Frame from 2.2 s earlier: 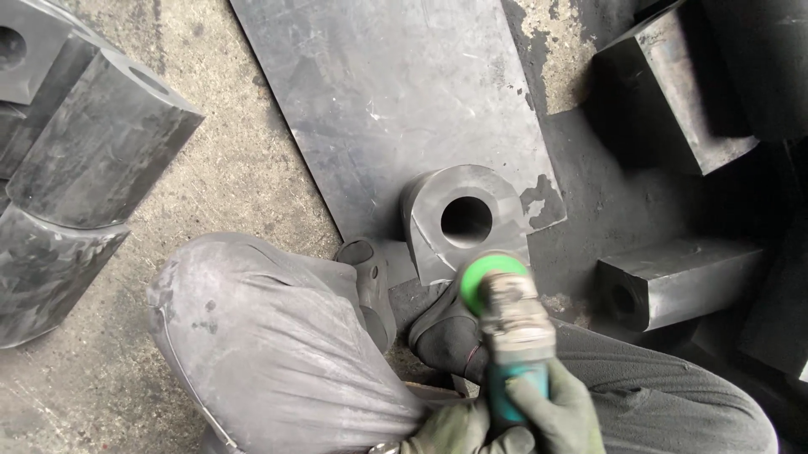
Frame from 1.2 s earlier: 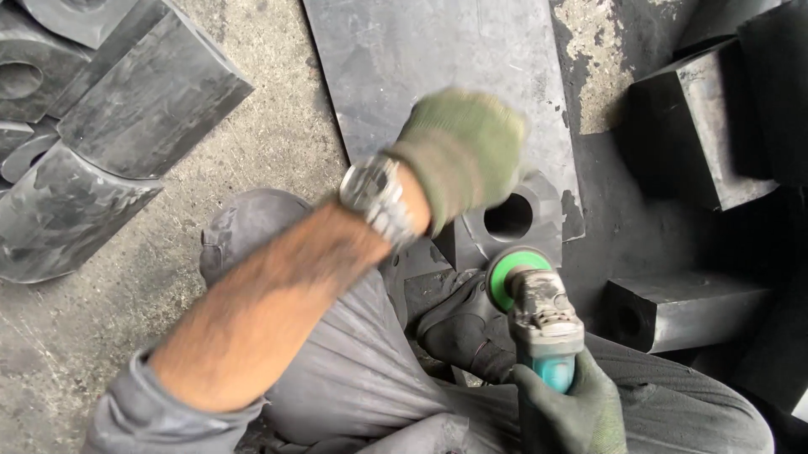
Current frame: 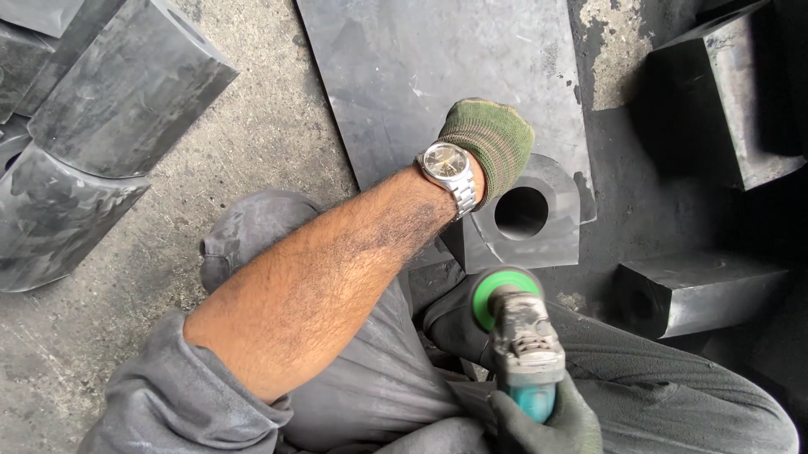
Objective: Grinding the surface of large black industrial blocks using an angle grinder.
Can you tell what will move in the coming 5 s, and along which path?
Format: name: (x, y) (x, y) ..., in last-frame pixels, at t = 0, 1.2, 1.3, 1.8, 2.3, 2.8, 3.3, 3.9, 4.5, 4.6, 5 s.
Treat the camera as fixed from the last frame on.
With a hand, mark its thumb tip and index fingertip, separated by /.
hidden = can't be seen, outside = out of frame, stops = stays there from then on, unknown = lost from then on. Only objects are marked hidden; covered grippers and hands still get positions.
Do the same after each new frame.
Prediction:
teal angle grinder with green disc: (528, 353) (532, 326) (521, 301) (531, 285) (537, 274) (541, 267) (523, 300) (538, 277) (553, 245) (565, 246) (629, 242)
left hand: (498, 154)/(496, 153) (507, 139)/(508, 136) (508, 137)/(509, 133) (510, 133)/(514, 128) (506, 123)/(507, 116) (507, 107)/(509, 102) (503, 109)/(504, 105) (505, 108)/(503, 103) (501, 95)/(497, 93) (499, 102)/(493, 98) (507, 157)/(487, 139)
right hand: (494, 402)/(523, 354) (498, 367)/(536, 323) (490, 347)/(526, 310) (500, 331)/(532, 297) (505, 320)/(533, 292) (511, 318)/(536, 285) (500, 341)/(525, 294) (511, 315)/(536, 289) (516, 290)/(535, 271) (526, 282)/(546, 268) (593, 280)/(602, 268)

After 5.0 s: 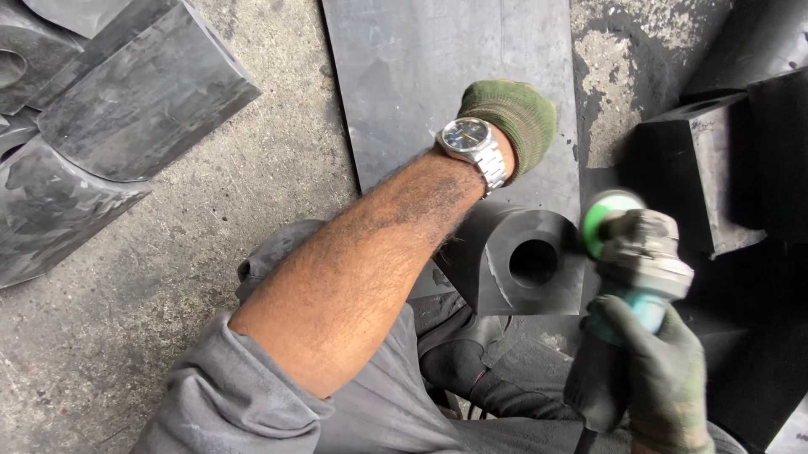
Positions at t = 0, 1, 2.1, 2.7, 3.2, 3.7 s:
teal angle grinder with green disc: (638, 280) (525, 355) (548, 320) (634, 326) (661, 367) (619, 382)
black D-shaped block with hole: (520, 257) (520, 257) (520, 257) (520, 257) (511, 255) (544, 280)
left hand: (528, 193)/(509, 176) (542, 200)/(540, 196) (545, 168)/(542, 167) (525, 174)/(523, 171) (485, 230)/(476, 201) (543, 238)/(558, 217)
right hand: (605, 313)/(609, 303) (501, 407)/(528, 359) (519, 374)/(542, 338) (604, 378)/(612, 350) (632, 420)/(632, 379) (594, 429)/(607, 384)

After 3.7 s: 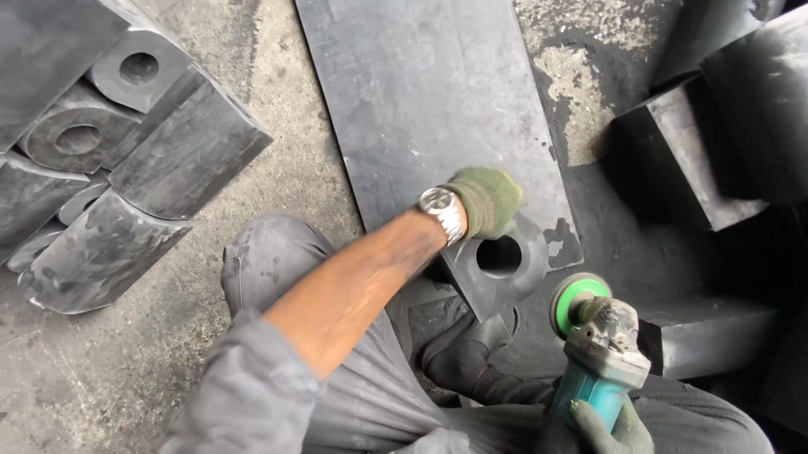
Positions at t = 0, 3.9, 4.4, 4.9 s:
teal angle grinder with green disc: (603, 358) (505, 330) (519, 318) (515, 316)
black D-shaped block with hole: (497, 260) (461, 263) stops
right hand: (583, 404)/(595, 363) (502, 352)/(503, 337) (515, 337)/(512, 333) (519, 339)/(512, 329)

